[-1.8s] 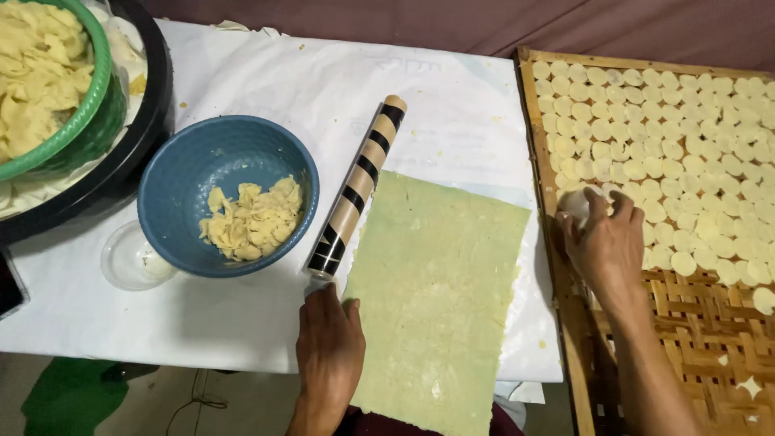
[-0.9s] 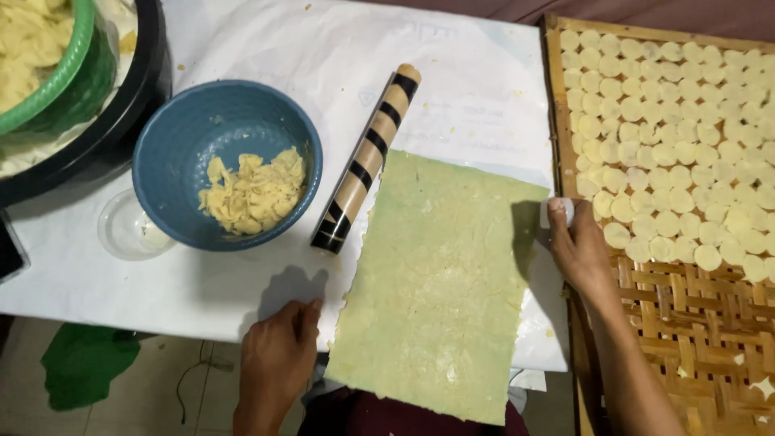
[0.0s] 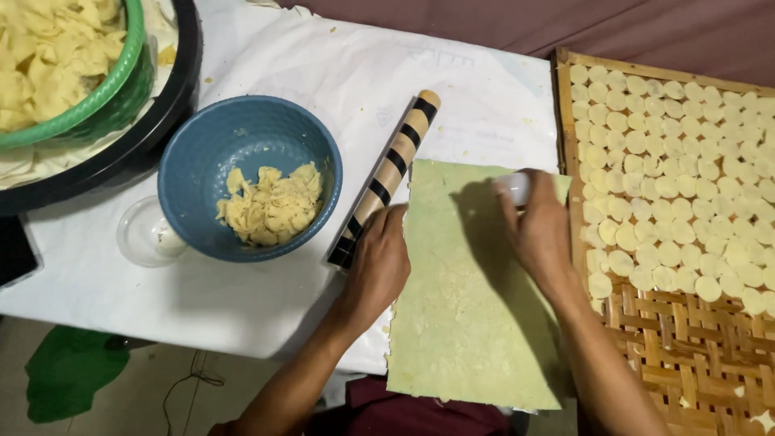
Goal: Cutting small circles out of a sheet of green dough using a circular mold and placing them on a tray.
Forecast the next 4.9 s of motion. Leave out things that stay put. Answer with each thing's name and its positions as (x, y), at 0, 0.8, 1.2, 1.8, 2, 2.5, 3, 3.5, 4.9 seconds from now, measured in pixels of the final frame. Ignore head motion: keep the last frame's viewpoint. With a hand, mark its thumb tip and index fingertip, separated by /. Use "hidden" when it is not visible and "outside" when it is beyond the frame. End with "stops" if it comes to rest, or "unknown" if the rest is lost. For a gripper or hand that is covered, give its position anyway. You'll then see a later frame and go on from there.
small translucent circular mold: (512, 189) (428, 185) (424, 180) (454, 191) (449, 186) (442, 179) (482, 187) (469, 185) (489, 178)
left hand: (397, 235)/(406, 208) (404, 198)/(418, 165) (403, 193)/(418, 166) (403, 180)/(417, 174) (401, 178)/(416, 172) (400, 178)/(415, 170) (399, 180)/(416, 175) (397, 180)/(412, 177) (396, 178)/(406, 182)
right hand: (497, 193)/(519, 178) (421, 194)/(445, 183) (415, 191)/(439, 181) (451, 204)/(465, 180) (440, 197)/(461, 182) (437, 189)/(457, 182) (476, 200)/(488, 176) (462, 193)/(478, 187) (483, 187)/(499, 185)

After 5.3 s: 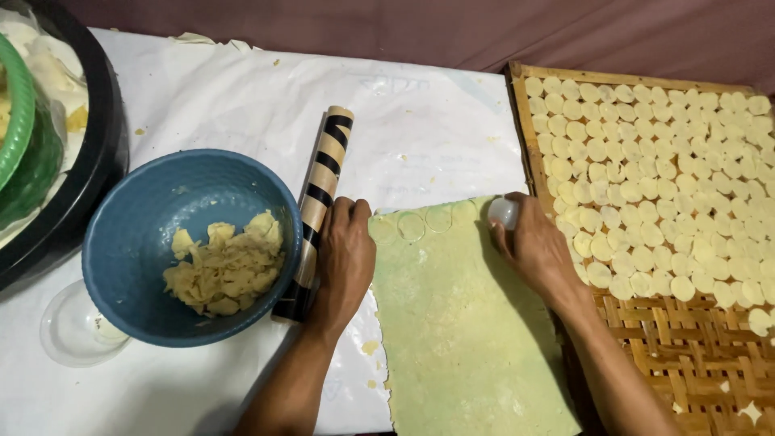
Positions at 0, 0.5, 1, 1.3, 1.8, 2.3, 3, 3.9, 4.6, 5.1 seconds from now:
small translucent circular mold: (501, 213) (479, 204) (497, 210) (526, 215) (515, 203) (513, 203) (396, 270) (382, 261) (425, 254) (413, 248)
green dough sheet: (463, 320) (457, 314) (464, 322) (468, 324) (471, 325) (471, 327) (477, 333) (469, 322) (467, 321) (461, 317)
left hand: (355, 222)/(365, 224) (353, 221)/(366, 222) (355, 226)/(368, 228) (357, 227)/(370, 229) (360, 224)/(373, 231) (362, 227)/(373, 230) (373, 217)/(384, 202) (368, 221)/(377, 192) (370, 211)/(370, 225) (368, 211)/(369, 224)
right hand: (497, 229)/(509, 203) (461, 209)/(486, 212) (494, 219)/(498, 209) (520, 233)/(536, 210) (500, 215)/(521, 215) (506, 212)/(524, 208) (406, 281)/(405, 257) (382, 270)/(390, 246) (418, 271)/(430, 238) (399, 260)/(429, 248)

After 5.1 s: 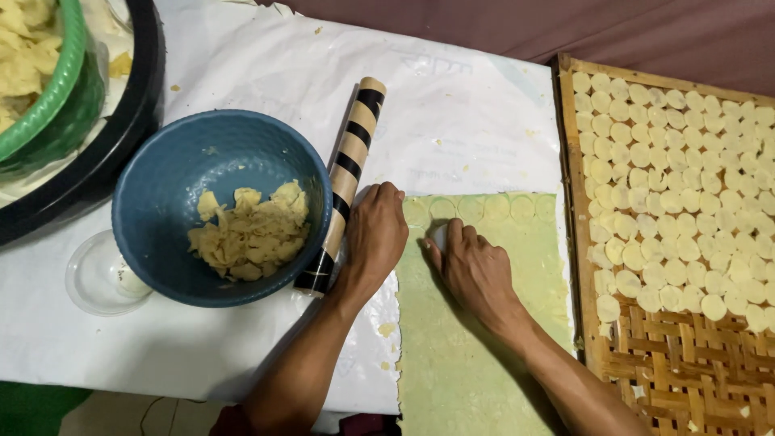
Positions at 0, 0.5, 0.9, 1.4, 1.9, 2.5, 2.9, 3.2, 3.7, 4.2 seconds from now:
small translucent circular mold: (440, 236) (437, 243) (494, 231) (467, 230) (474, 233) (510, 242) (503, 236) (504, 237) (546, 242) (521, 230)
green dough sheet: (482, 312) (484, 320) (485, 315) (485, 311) (487, 321) (491, 321) (491, 321) (492, 326) (495, 322) (489, 318)
right hand: (424, 247)/(455, 238) (430, 254)/(448, 237) (493, 248)/(500, 224) (463, 245)/(478, 226) (457, 246)/(472, 234) (506, 258)/(515, 241) (486, 240)/(510, 240) (492, 249)/(509, 241) (542, 255)/(551, 235) (514, 239)/(527, 226)

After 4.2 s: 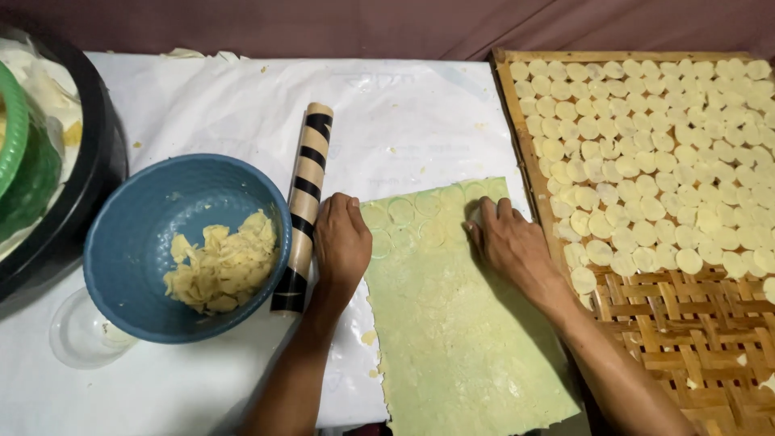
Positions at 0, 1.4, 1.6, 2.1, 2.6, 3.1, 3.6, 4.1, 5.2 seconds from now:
small translucent circular mold: (477, 217) (511, 213) (512, 211) (437, 249) (377, 270) (377, 268) (409, 259) (405, 261) (441, 253)
right hand: (471, 227)/(483, 212) (500, 222)/(524, 220) (503, 219)/(526, 216) (438, 270)/(446, 245) (375, 281)/(390, 256) (374, 282)/(385, 255) (403, 275)/(413, 247) (398, 274)/(414, 250) (439, 268)/(444, 242)

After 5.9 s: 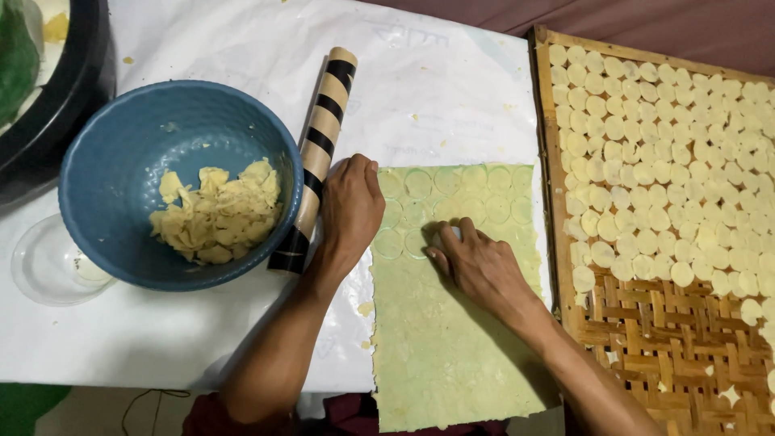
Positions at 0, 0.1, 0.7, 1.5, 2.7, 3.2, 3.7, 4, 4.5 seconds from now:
small translucent circular mold: (443, 237) (444, 229) (476, 233) (475, 227) (496, 232) (495, 228) (523, 227) stops
right hand: (427, 251)/(441, 232) (426, 244)/(448, 225) (468, 246)/(476, 224) (458, 242)/(474, 226) (484, 242)/(501, 234) (488, 238)/(500, 226) (520, 239)/(537, 228) (515, 232)/(531, 229) (510, 233)/(530, 234)

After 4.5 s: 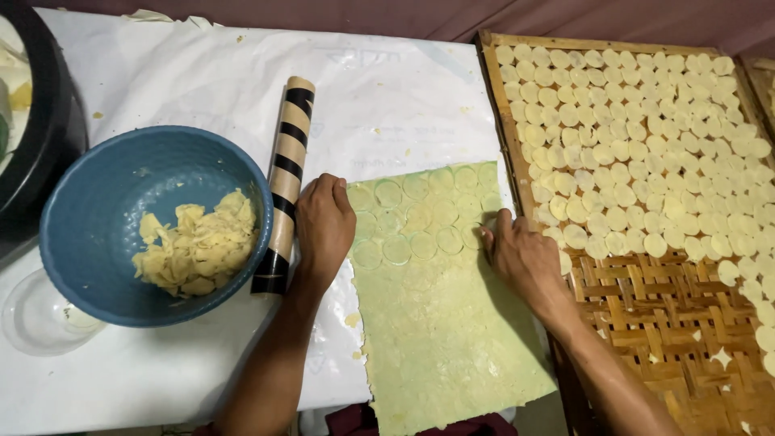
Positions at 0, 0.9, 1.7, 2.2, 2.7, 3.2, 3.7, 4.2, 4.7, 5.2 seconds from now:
small translucent circular mold: (493, 226) (358, 284) (390, 274) (392, 276) (390, 272) (425, 271) (421, 271) (420, 268) (454, 269) (449, 265)
right hand: (483, 235)/(503, 235) (344, 294)/(373, 272) (386, 292)/(399, 265) (380, 288)/(400, 263) (375, 291)/(390, 266) (417, 289)/(426, 260) (414, 292)/(422, 267) (407, 285)/(418, 262) (455, 279)/(459, 259) (441, 283)/(446, 264)

